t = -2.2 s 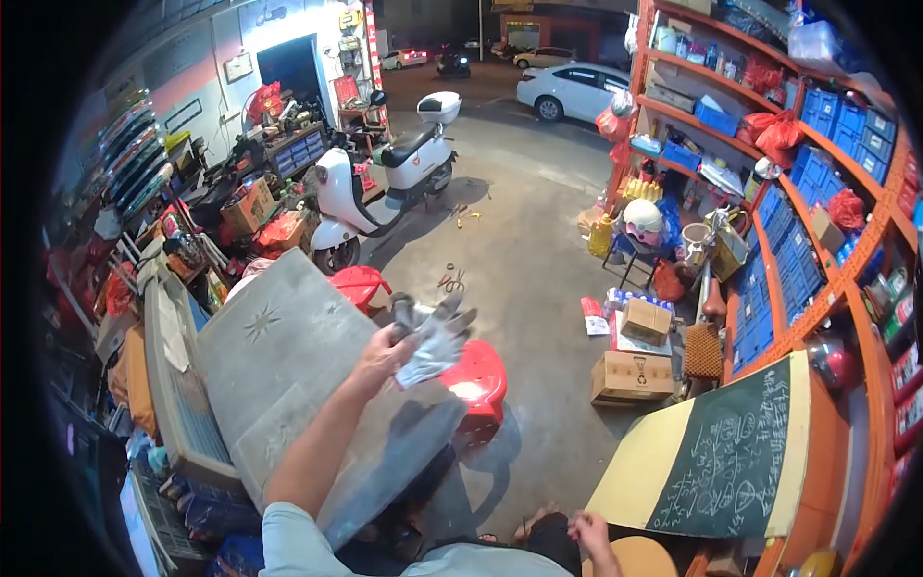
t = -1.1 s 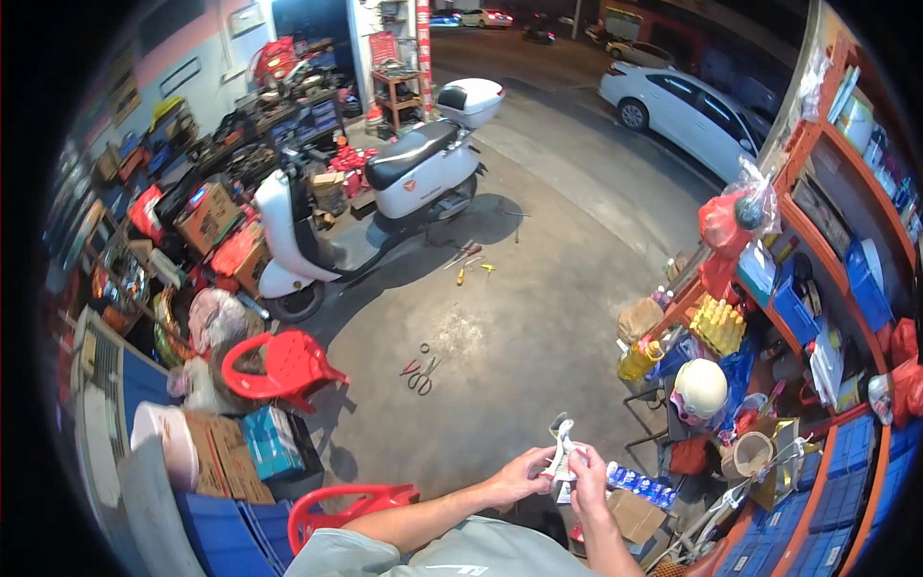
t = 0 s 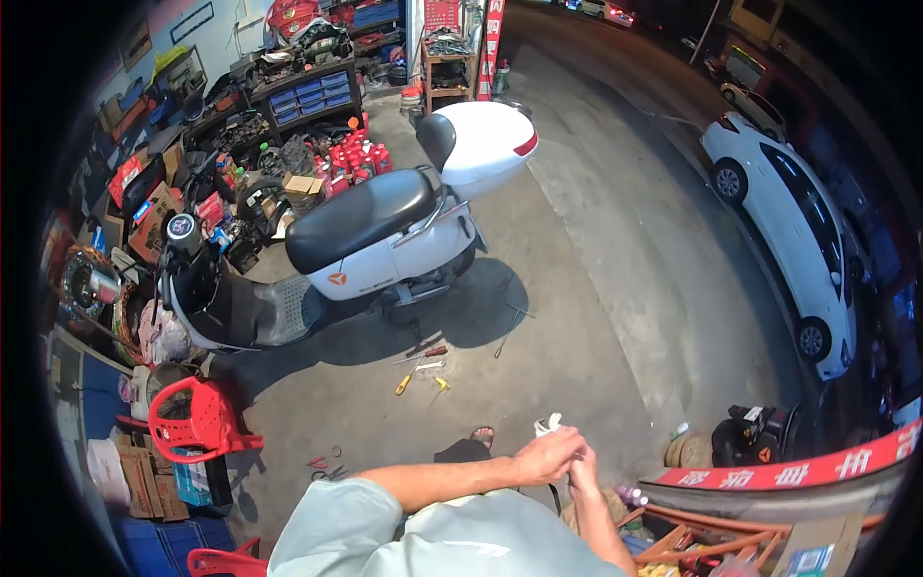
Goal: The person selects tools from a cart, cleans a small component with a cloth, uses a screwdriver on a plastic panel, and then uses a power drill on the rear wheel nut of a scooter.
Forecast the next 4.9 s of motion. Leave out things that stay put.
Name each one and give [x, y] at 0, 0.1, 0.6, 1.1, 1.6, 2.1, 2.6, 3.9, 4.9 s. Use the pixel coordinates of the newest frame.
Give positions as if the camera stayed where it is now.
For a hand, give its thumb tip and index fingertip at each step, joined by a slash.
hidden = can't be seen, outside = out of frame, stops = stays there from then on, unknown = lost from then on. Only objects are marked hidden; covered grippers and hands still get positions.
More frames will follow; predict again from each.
left hand: [569, 458]/[579, 451] [596, 430]/[605, 419] [625, 295]/[625, 285] [616, 144]/[618, 145] [576, 84]/[586, 90] [510, 75]/[517, 81] [491, 71]/[490, 78] [471, 53]/[472, 57] [470, 51]/[472, 55]
right hand: [565, 448]/[565, 444] [593, 423]/[590, 414] [635, 286]/[639, 284] [614, 142]/[616, 142] [576, 98]/[578, 100] [521, 84]/[519, 83] [498, 74]/[497, 75] [462, 55]/[459, 57] [450, 46]/[451, 48]

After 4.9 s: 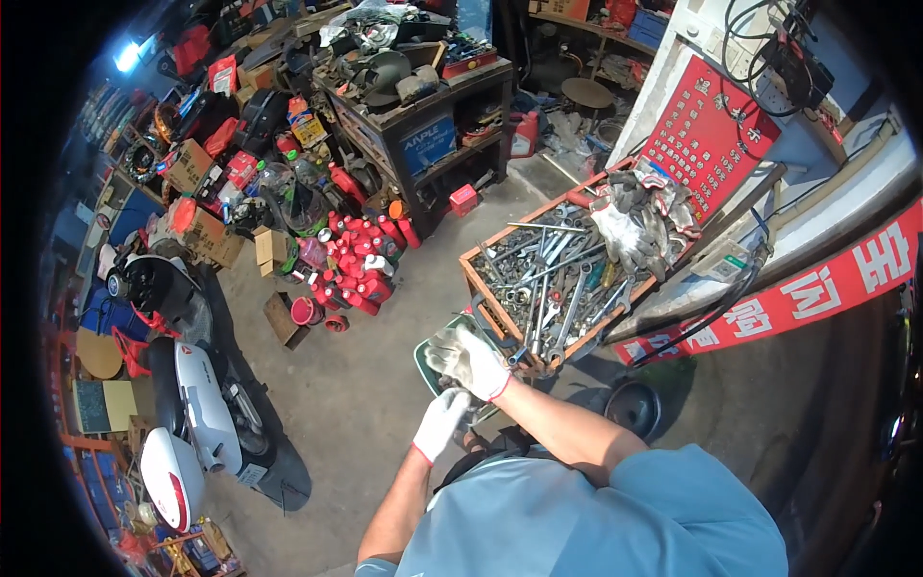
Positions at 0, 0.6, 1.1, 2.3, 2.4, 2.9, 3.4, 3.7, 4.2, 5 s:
bunch of dirty white work gloves: [623, 235] [623, 235] [618, 211] [614, 224] [614, 224] [614, 224] [614, 224] hidden hidden hidden
left hand: [466, 397]/[473, 401] [501, 379]/[500, 380] [477, 437]/[479, 444] [500, 401]/[501, 394] [506, 395]/[510, 385] [441, 408]/[449, 404] [442, 448]/[448, 446] [305, 539]/[300, 513] outside outside
right hand: [461, 327]/[442, 338] [518, 277]/[511, 275] [598, 219]/[601, 211] [526, 292]/[524, 287] [481, 321]/[474, 326] [393, 341]/[380, 361] [393, 404]/[392, 413] [355, 519]/[359, 527] outside outside

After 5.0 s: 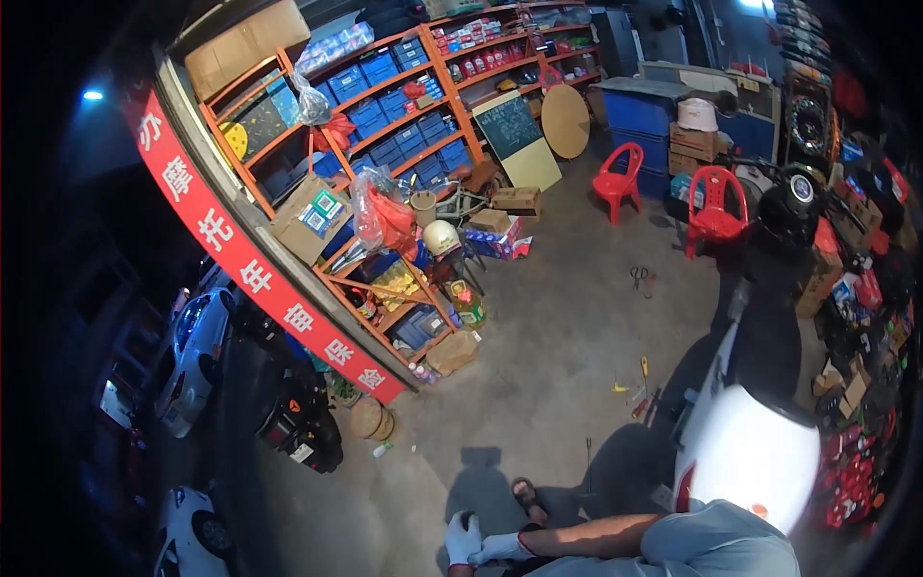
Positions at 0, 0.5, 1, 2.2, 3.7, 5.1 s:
left hand: [472, 515]/[467, 512] [489, 359]/[490, 369] [497, 295]/[497, 302] [546, 156]/[545, 161] [630, 84]/[629, 87] [605, 82]/[606, 83]
right hand: [467, 558]/[483, 564] [524, 331]/[522, 339] [553, 225]/[554, 232] [589, 141]/[590, 145] [632, 119]/[630, 121] [651, 111]/[654, 114]

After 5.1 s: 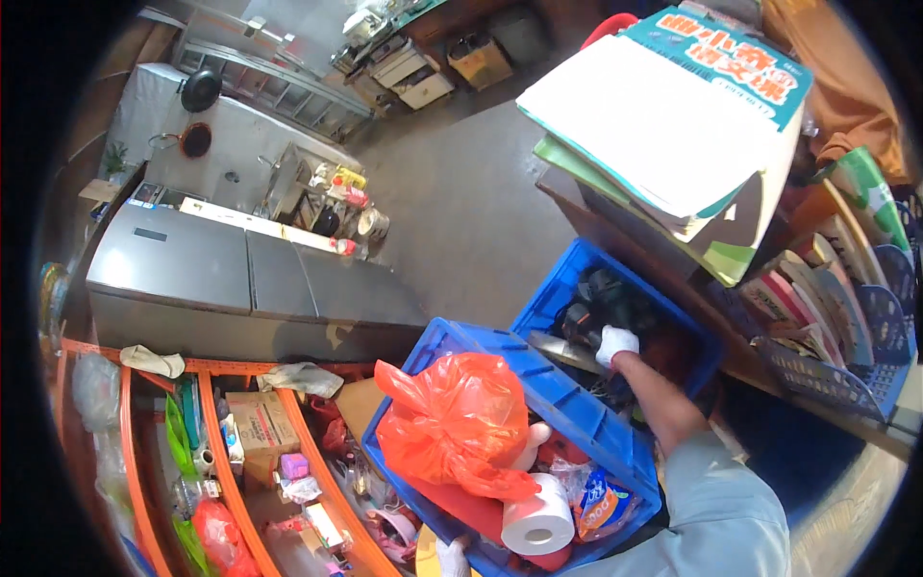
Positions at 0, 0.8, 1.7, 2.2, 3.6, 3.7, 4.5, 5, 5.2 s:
orange and black cordless impact wrench: [583, 326] [711, 527] outside hidden hidden hidden hidden hidden hidden
blue plastic crate with red bag and paper roll: [512, 454] outside outside outside hidden hidden hidden hidden hidden
left hand: [463, 537]/[458, 525] [500, 479]/[515, 487] [706, 574]/outside unknown
right hand: [605, 351]/[608, 339] [699, 546]/[713, 535] outside unknown

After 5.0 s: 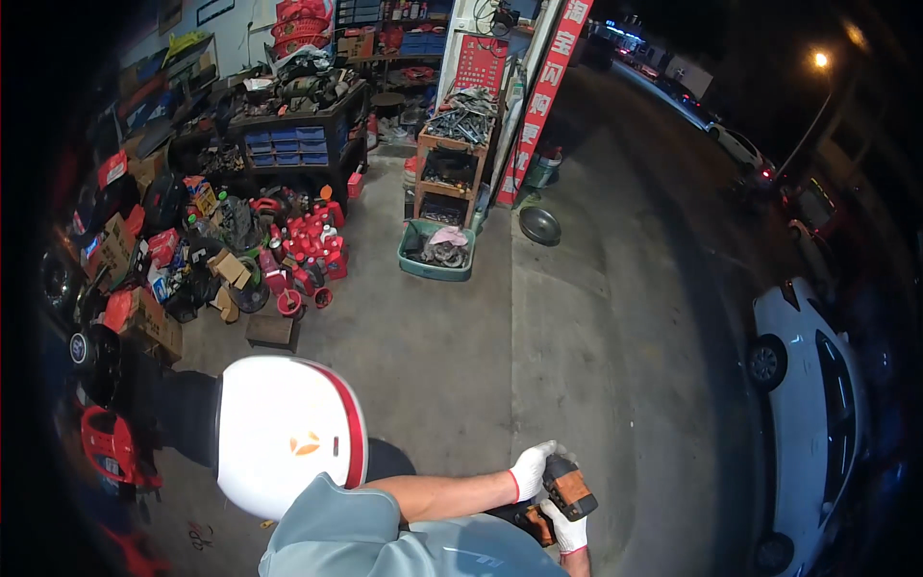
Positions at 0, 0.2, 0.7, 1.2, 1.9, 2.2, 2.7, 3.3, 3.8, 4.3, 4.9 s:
orange and black cordless impact wrench: [564, 489] [561, 412] [478, 290] [404, 241] [377, 235] [354, 249] [362, 236] [365, 226] [378, 272] [406, 352] [524, 465]
left hand: [556, 443]/[564, 452] [539, 373]/[547, 378] [439, 283]/[447, 280] [375, 238]/[386, 235] [359, 236]/[361, 241] [334, 251]/[337, 258] [344, 235]/[345, 245] [362, 228]/[360, 236] [378, 273]/[379, 285] [404, 349]/[422, 370] [525, 468]/[534, 474]
right hand: [544, 504]/[553, 491] [547, 433]/[548, 423] [486, 304]/[475, 295] [406, 239]/[399, 233] [382, 235]/[373, 236] [433, 234]/[436, 240] [500, 275]/[506, 282] [468, 233]/[470, 234] [412, 211]/[412, 208] [358, 297]/[359, 297] [388, 342]/[389, 340]

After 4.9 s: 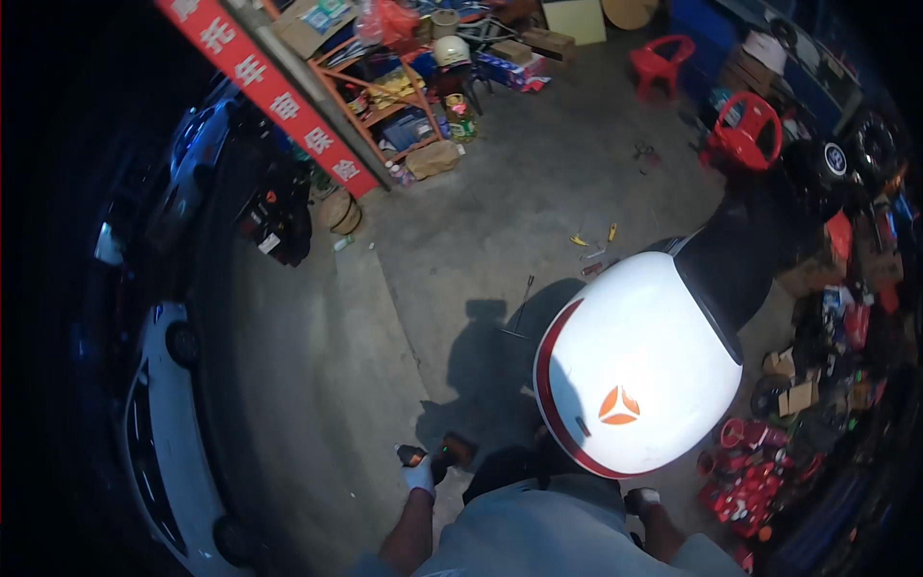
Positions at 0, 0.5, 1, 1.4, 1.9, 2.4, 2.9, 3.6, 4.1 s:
orange and black cordless impact wrench: [433, 457] [368, 393] [396, 250] [440, 192] [567, 189] [575, 211] [572, 217] [568, 217] [466, 393]
yellow-handled screwdriver: [611, 234] [611, 234] [611, 234] [611, 234] [611, 234] [623, 234] [601, 244] [383, 310] [408, 388]
left hand: [430, 455]/[420, 451] [377, 386]/[365, 387] [395, 255]/[386, 246] [439, 195]/[434, 185] [561, 193]/[561, 178] [571, 213]/[570, 204] [567, 215]/[565, 207] [554, 213]/[579, 206] [456, 386]/[495, 392]
right hand: [625, 494]/[625, 495] [543, 480]/[546, 484] [533, 359]/[531, 361] [568, 272]/[562, 273] [581, 271]/[580, 280] [619, 253]/[620, 257] [588, 254]/[586, 263] [371, 302]/[364, 307] [402, 371]/[402, 369]

